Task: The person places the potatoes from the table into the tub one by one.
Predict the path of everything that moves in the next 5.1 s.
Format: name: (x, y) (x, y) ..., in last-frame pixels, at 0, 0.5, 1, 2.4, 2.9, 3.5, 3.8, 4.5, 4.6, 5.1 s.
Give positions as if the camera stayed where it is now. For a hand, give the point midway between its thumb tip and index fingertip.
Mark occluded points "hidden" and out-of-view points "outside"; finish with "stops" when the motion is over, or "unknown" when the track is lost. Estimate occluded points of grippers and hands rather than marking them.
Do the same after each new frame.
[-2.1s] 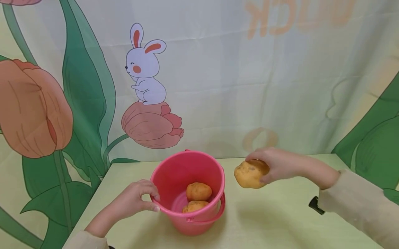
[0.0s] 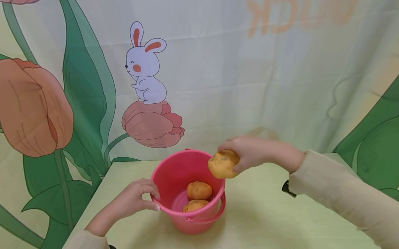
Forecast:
yellow potato: (224, 165) (220, 165) (213, 168) (198, 178) (193, 182) (188, 185) (186, 186) (182, 190) stops
right hand: (223, 161) (220, 161) (213, 163) (199, 172) (195, 175) (190, 179) (188, 179) (184, 184) stops

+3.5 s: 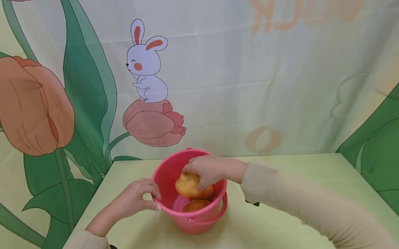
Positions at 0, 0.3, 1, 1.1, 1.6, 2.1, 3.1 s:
yellow potato: (189, 185) (188, 186) (183, 190) (182, 190) (181, 191) (180, 191) hidden
right hand: (191, 179) (190, 179) (185, 184) stops

